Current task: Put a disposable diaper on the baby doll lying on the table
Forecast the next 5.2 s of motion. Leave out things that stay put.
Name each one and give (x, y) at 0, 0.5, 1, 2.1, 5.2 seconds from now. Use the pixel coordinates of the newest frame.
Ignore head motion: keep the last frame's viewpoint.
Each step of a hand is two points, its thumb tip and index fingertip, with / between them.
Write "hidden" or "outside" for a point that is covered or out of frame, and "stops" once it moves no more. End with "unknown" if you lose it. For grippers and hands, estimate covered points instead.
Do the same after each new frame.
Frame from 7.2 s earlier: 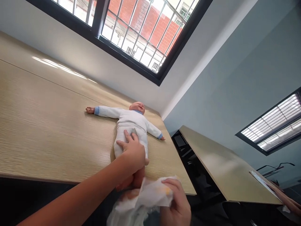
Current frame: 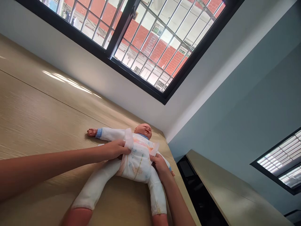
white printed disposable diaper: (138, 159) (137, 166) (132, 169) (127, 170) (128, 170)
left hand: (129, 150)/(127, 156) (145, 156)/(145, 161) (149, 156)/(145, 158) (150, 164)/(145, 159) (153, 174)/(151, 174)

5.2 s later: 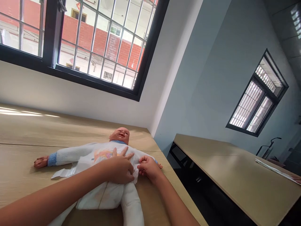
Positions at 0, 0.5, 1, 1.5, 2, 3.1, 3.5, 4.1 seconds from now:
white printed disposable diaper: (101, 188) (101, 191) (98, 172) (100, 192) (99, 194) (99, 189) (98, 192) (98, 194)
left hand: (132, 179)/(133, 178) (129, 176)/(131, 172) (130, 177)/(131, 166) (126, 177)/(129, 166) (125, 178)/(128, 166) (135, 184)/(133, 161) (131, 175)/(131, 162) (133, 174)/(131, 160)
right hand: (137, 167)/(140, 162) (138, 166)/(142, 161) (139, 166)/(143, 162) (140, 165)/(144, 160) (139, 165)/(145, 161) (126, 166)/(133, 161) stops

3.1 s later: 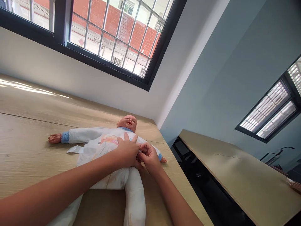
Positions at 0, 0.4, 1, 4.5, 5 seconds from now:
left hand: (143, 172)/(141, 149) (139, 163)/(139, 150) (141, 162)/(139, 149) (136, 147)/(135, 148) (132, 152)/(134, 146)
right hand: (136, 153)/(142, 150) (135, 155)/(141, 151) (136, 155)/(141, 151) (131, 153)/(136, 156) (131, 153)/(136, 157)

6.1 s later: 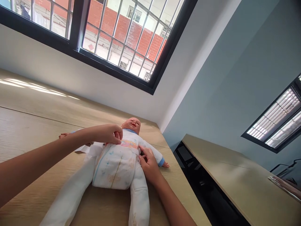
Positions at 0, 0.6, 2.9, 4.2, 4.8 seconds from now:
white printed disposable diaper: (116, 164) (116, 166) (119, 164) (113, 168) (111, 170)
left hand: (120, 142)/(119, 141) (114, 153)/(112, 142) (92, 152)/(90, 146) unknown
right hand: (140, 155)/(138, 146) (136, 158)/(131, 154) (133, 147)/(132, 149) (106, 140)/(102, 139) (93, 151)/(104, 159)

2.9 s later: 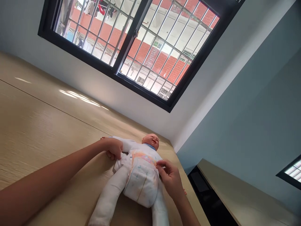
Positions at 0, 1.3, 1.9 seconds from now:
white printed disposable diaper: (142, 178) (136, 181) (135, 182)
right hand: (156, 164)/(154, 166) (132, 152)/(129, 151) (124, 161)/(131, 170)

